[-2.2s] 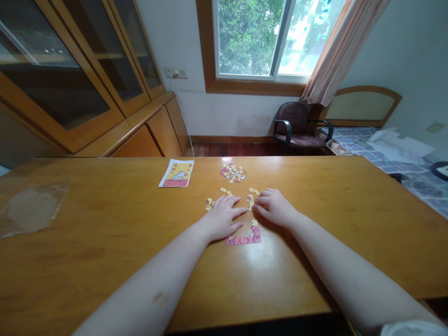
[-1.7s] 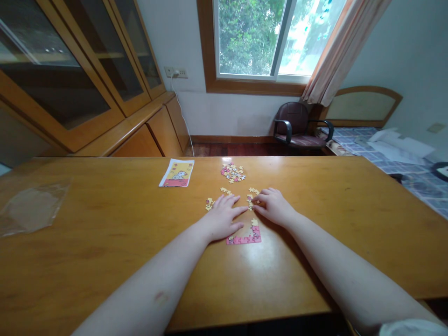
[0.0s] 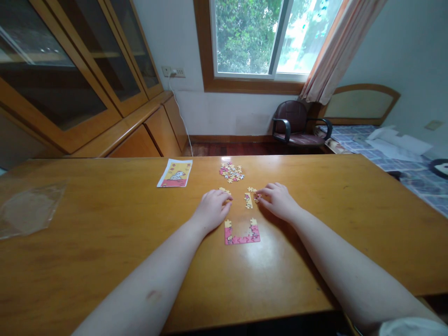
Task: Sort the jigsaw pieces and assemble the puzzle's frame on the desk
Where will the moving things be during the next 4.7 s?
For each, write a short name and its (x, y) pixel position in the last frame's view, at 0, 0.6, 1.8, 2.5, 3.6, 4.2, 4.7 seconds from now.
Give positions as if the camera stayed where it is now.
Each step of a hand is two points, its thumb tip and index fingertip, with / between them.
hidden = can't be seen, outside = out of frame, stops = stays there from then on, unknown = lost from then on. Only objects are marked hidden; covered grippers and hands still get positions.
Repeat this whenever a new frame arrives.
left hand: (230, 203)/(233, 202) (220, 196)/(222, 197) (223, 204)/(227, 197) (221, 204)/(223, 201) (227, 206)/(231, 202) (227, 207)/(231, 200) (211, 194)/(215, 193)

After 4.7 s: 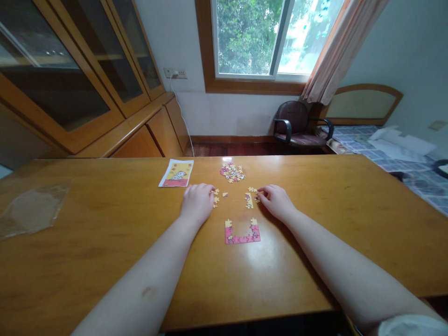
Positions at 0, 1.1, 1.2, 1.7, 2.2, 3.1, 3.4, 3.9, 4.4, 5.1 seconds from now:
left hand: (212, 194)/(215, 192) (208, 194)/(214, 193) (211, 196)/(217, 196) (225, 206)/(230, 207) (227, 207)/(230, 208) (226, 208)/(226, 208) (226, 206)/(226, 203) (225, 205)/(227, 195) (224, 204)/(226, 196) (208, 192)/(210, 192)
right hand: (260, 194)/(258, 194) (259, 195)/(257, 194) (259, 195)/(257, 194) (259, 195)/(257, 194) (259, 195)/(257, 195) (258, 195)/(257, 194) (254, 201)/(252, 199) (252, 209)/(249, 209) (251, 210)/(249, 206) (265, 194)/(261, 195)

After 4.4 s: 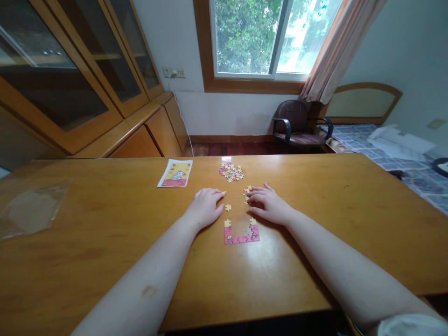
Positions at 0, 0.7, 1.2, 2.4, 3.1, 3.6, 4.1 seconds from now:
yellow jigsaw edge piece: hidden (258, 199) (258, 199) (257, 204) (255, 207) (251, 212) (251, 214)
left hand: (223, 204)/(226, 195) (207, 192)/(209, 192) (199, 191)/(203, 190) (232, 212)/(229, 214) (278, 281)/(272, 240) (273, 266)/(268, 233) (273, 266)/(267, 234)
right hand: (250, 210)/(248, 205) (264, 194)/(261, 195) (264, 195)/(261, 195) (258, 205)/(258, 204) (261, 208)/(259, 209) (255, 212)/(254, 214) (255, 215)/(253, 216)

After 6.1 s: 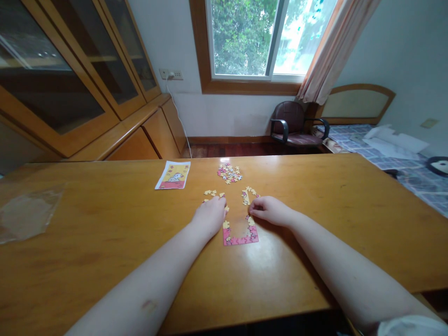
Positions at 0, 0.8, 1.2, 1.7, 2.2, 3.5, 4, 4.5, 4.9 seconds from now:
yellow jigsaw piece: (226, 210) (240, 213) (243, 214) (248, 211) stops
left hand: (225, 210)/(224, 209) (236, 212)/(237, 211) (239, 214)/(240, 214) (249, 229)/(248, 225) (249, 228)/(248, 224) (240, 215)/(240, 201) (246, 219)/(244, 202) stops
right hand: (252, 213)/(252, 215) (249, 213)/(248, 214) (248, 212)/(248, 214) (253, 211)/(254, 212) (252, 212)/(252, 211) (252, 205)/(250, 201) (249, 203)/(247, 201) stops

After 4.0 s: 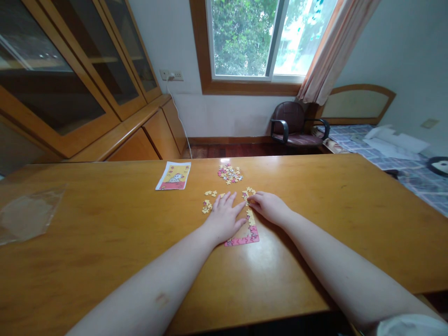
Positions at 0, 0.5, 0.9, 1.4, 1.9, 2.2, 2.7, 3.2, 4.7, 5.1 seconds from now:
left hand: (246, 219)/(245, 203) (247, 220)/(245, 203) (246, 220)/(245, 204) (246, 221)/(245, 207) (246, 221)/(246, 207) (247, 221)/(248, 209) (250, 226)/(253, 224) (251, 233)/(255, 232) (226, 224)/(223, 212) (223, 211)/(226, 197)
right hand: (250, 204)/(248, 202) (251, 205)/(248, 205) (250, 205)/(248, 205) (252, 208)/(248, 208) (252, 212)/(250, 211) (252, 212)/(250, 211) (254, 203)/(249, 202) (253, 202)/(246, 198) (253, 232)/(246, 199) (249, 206)/(249, 197)

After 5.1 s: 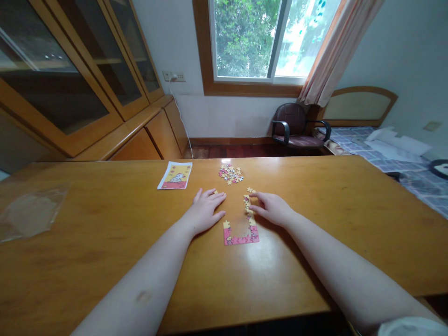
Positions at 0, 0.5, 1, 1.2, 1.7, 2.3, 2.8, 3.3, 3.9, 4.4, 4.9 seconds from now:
small yellow jigsaw piece: (254, 193) (254, 193) (254, 193) (254, 193) (254, 194) (256, 201) (247, 200) (239, 208) (243, 197) stops
left hand: (223, 211)/(227, 197) (221, 205)/(224, 199) (220, 204)/(222, 198) (209, 195)/(211, 193) (213, 200)/(214, 191) (220, 201)/(222, 195) (231, 206)/(234, 204) (239, 211)/(240, 207) (240, 199)/(239, 197) stops
right hand: (250, 206)/(250, 197) (263, 192)/(262, 190) (259, 196)/(257, 194) (262, 194)/(260, 193) (257, 196)/(254, 196) (257, 201)/(258, 202) (252, 203)/(250, 204) (243, 208)/(247, 205) (252, 199)/(252, 197) (251, 199)/(250, 198) (250, 200)/(250, 202)

